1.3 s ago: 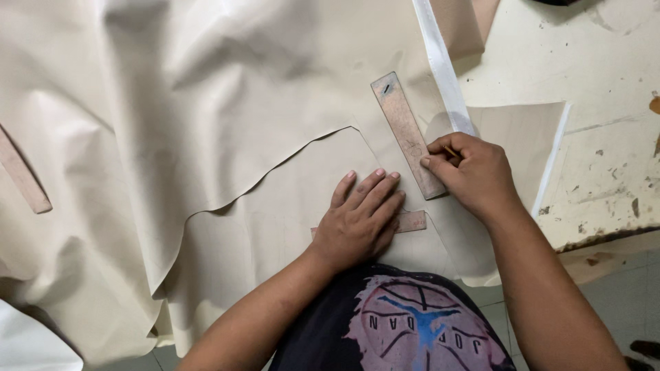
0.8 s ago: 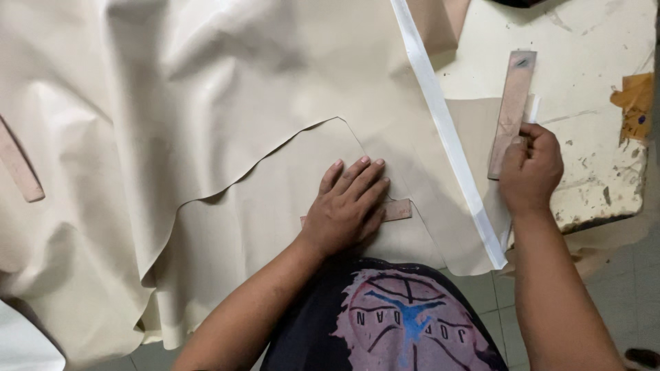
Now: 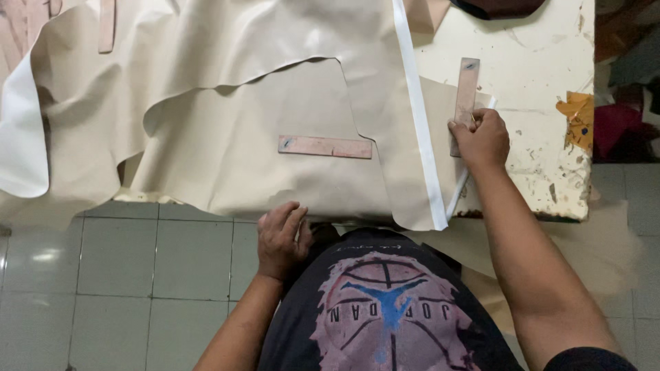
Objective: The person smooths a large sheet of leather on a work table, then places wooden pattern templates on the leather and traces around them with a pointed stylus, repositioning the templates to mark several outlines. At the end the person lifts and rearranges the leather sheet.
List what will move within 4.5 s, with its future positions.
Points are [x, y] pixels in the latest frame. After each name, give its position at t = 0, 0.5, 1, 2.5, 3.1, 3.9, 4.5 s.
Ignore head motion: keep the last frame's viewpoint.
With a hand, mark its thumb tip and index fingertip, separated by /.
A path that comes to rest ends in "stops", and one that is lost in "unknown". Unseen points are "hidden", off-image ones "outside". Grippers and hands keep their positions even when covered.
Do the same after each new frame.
wooden strip template: [465, 106] [464, 108] [464, 108] [464, 108] [464, 108] [478, 123] [500, 107]
large beige leather sheet: [247, 41] [247, 41] [376, 87] [258, 52] [249, 55] stops
left hand: [308, 215]/[306, 199] [330, 267]/[324, 257] [285, 308]/[273, 306] [277, 283]/[266, 284] [270, 250]/[269, 244] [314, 127]/[314, 106] [319, 119]/[314, 94]
right hand: [438, 104]/[471, 95] [439, 201]/[438, 214] [438, 202]/[436, 209] [431, 231]/[429, 238] [425, 222]/[436, 231] [452, 167]/[485, 157] [492, 124]/[507, 131]

